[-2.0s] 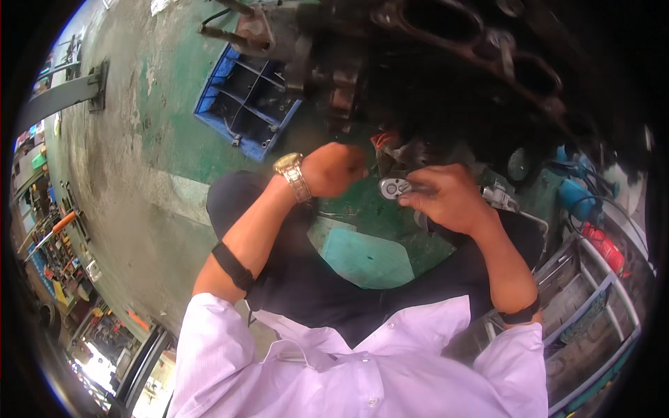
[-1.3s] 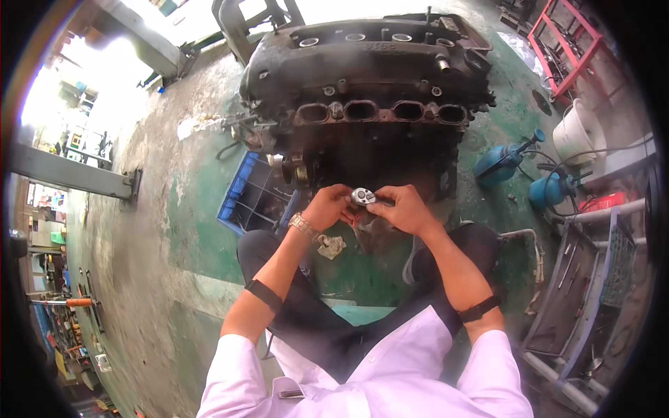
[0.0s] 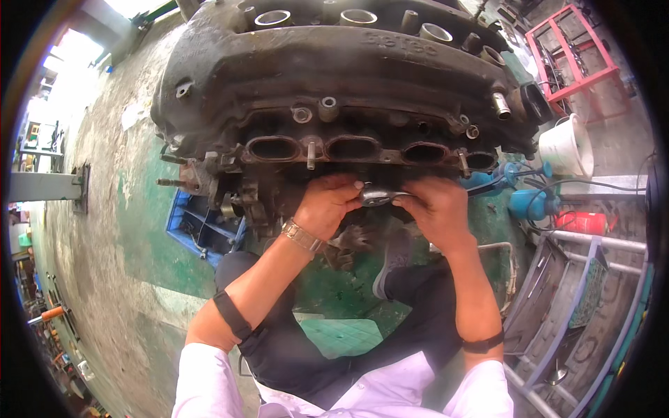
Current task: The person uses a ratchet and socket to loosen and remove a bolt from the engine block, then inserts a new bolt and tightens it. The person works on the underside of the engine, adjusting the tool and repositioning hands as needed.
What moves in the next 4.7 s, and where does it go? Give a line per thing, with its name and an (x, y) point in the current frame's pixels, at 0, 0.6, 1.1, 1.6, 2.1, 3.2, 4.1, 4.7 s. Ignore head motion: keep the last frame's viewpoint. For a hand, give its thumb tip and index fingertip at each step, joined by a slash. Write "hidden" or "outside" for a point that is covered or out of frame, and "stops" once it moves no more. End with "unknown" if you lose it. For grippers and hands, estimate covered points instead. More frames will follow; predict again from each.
chrome ratchet wrench with socket: (395, 195) (391, 193) (388, 198) (383, 198) (383, 197) (380, 198) (380, 198) (390, 199)
left hand: (359, 183)/(360, 180) (357, 182)/(359, 180) (357, 181)/(359, 180) (358, 179)/(363, 189) (357, 177)/(359, 187) (373, 201)/(371, 186) (374, 202)/(370, 193) (380, 196)/(367, 193)
right hand: (402, 202)/(409, 188) (398, 199)/(413, 194) (389, 209)/(400, 199) (385, 203)/(393, 203) (383, 205)/(392, 202) (376, 203)/(385, 198) (375, 199)/(377, 192) (386, 211)/(401, 203)

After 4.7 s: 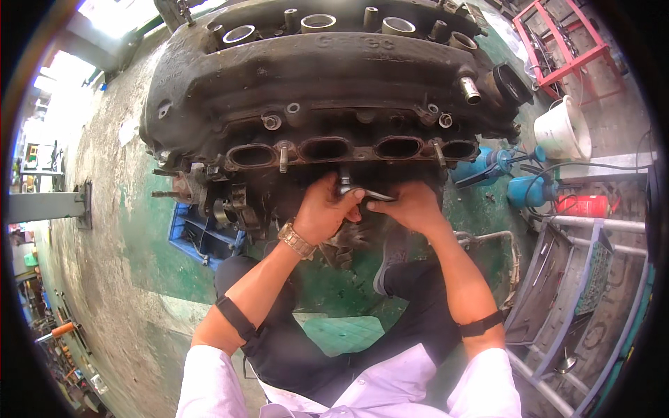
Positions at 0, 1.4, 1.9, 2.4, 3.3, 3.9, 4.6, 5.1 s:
chrome ratchet wrench with socket: (377, 195) (392, 186) (393, 186) (391, 187) (374, 208) (348, 207) (350, 198) (358, 206)
left hand: (364, 193)/(353, 190) (353, 183)/(352, 189) (352, 183)/(350, 189) (344, 179)/(350, 187) (357, 192)/(345, 198) (360, 193)/(336, 193) (364, 199)/(337, 187) (361, 200)/(339, 190)
right hand: (375, 207)/(390, 198) (426, 171)/(415, 180) (422, 166)/(408, 179) (422, 166)/(407, 183) (387, 224)/(396, 220) (344, 228)/(352, 225) (336, 219)/(333, 216) (359, 221)/(354, 215)

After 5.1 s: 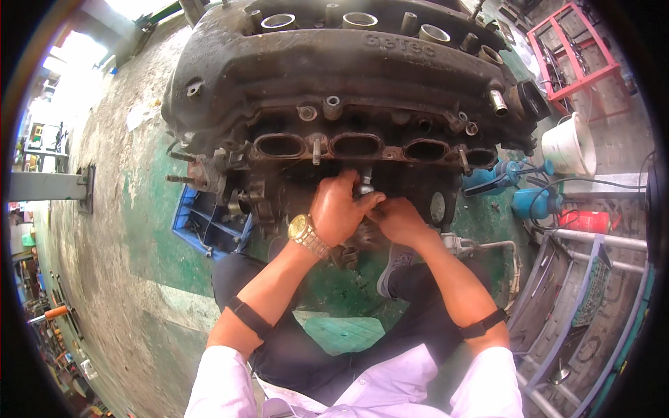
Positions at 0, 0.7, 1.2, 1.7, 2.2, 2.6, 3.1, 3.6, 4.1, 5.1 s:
chrome ratchet wrench with socket: (373, 206) (401, 196) stops
left hand: (379, 200)/(357, 188) (376, 186)/(364, 185) (374, 185)/(369, 184) (378, 186)/(370, 183) (379, 182)/(367, 189) (379, 186)/(368, 188) (380, 188)/(368, 189) (380, 186)/(368, 190) (386, 182)/(370, 189) (368, 206)/(357, 203)
right hand: (373, 221)/(368, 215) (409, 206)/(424, 198) (407, 203)/(424, 198) (401, 197)/(420, 195) (406, 193)/(420, 194) (405, 187)/(421, 195) (409, 187)/(418, 195) (409, 188)/(417, 195) (408, 191)/(416, 193) (409, 197)/(423, 192)

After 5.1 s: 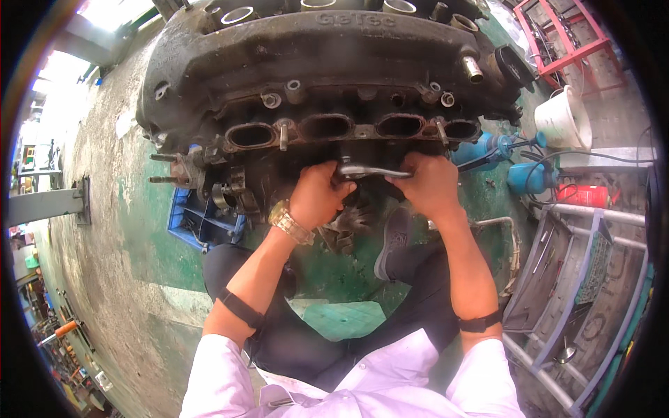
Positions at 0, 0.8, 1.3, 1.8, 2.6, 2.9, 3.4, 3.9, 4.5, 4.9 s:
chrome ratchet wrench with socket: (385, 171) (384, 164) (384, 164) (383, 164) (382, 166) (382, 166) (381, 172) (382, 185) (386, 188) (385, 190)
left hand: (352, 189)/(341, 186) (361, 180)/(355, 173) (359, 174)/(347, 162) (363, 173)/(346, 164) (365, 172)/(343, 170) (362, 174)/(343, 170) (364, 181)/(347, 178) (365, 184)/(349, 173) (368, 187)/(350, 177) (369, 184)/(351, 179)
right hand: (393, 177)/(408, 170) (396, 177)/(411, 166) (397, 177)/(413, 166) (396, 176)/(412, 165) (384, 178)/(398, 169) (384, 178)/(396, 172) (381, 182)/(388, 171) (382, 194)/(389, 188) (384, 197)/(393, 192) (382, 199)/(390, 194)

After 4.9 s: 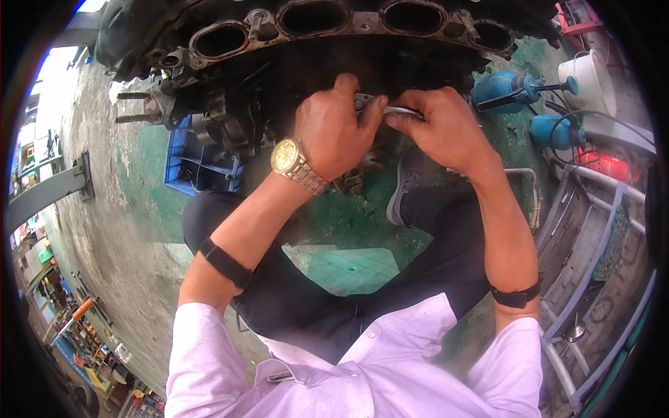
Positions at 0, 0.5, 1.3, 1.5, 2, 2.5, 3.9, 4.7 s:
chrome ratchet wrench with socket: (398, 110) (398, 104) (376, 101) (376, 98) (383, 96) (383, 95) (408, 81) (408, 83)
left hand: (378, 102)/(355, 96) (366, 83)/(349, 86) (360, 90)/(362, 104) (363, 94)/(362, 104) (369, 94)/(370, 104) (352, 85)/(358, 96) (353, 74)/(362, 81) (375, 60)/(374, 84)
right hand: (394, 120)/(404, 116) (395, 114)/(403, 108) (376, 110)/(384, 107) (378, 108)/(382, 106) (385, 105)/(388, 102) (388, 104)/(391, 97) (454, 66)/(448, 77) (471, 51)/(473, 73)

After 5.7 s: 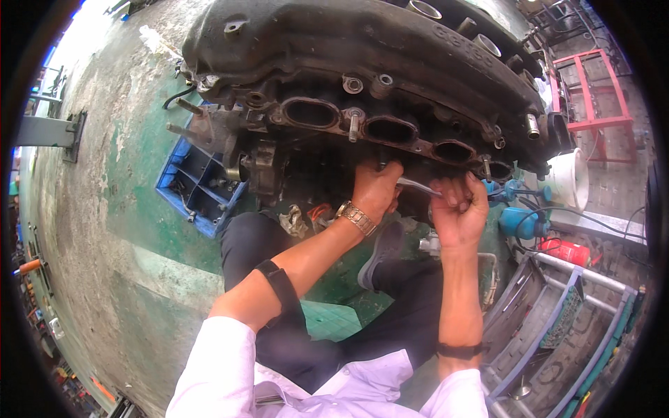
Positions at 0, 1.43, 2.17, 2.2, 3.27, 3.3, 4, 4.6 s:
chrome ratchet wrench with socket: (420, 186) (333, 177) (331, 183) (335, 186) (418, 190) (418, 190) (426, 185) (374, 159)
left hand: (398, 163)/(398, 178) (366, 165)/(378, 171) (356, 169)/(367, 173) (356, 170)/(368, 174) (380, 167)/(382, 167) (380, 167)/(382, 167) (378, 165)/(386, 170) (365, 153)/(382, 156)
right hand: (471, 171)/(473, 197) (302, 189)/(314, 182) (333, 193)/(341, 184) (340, 195)/(347, 186) (443, 195)/(434, 193) (442, 194)/(433, 193) (448, 184)/(438, 184) (367, 167)/(375, 150)

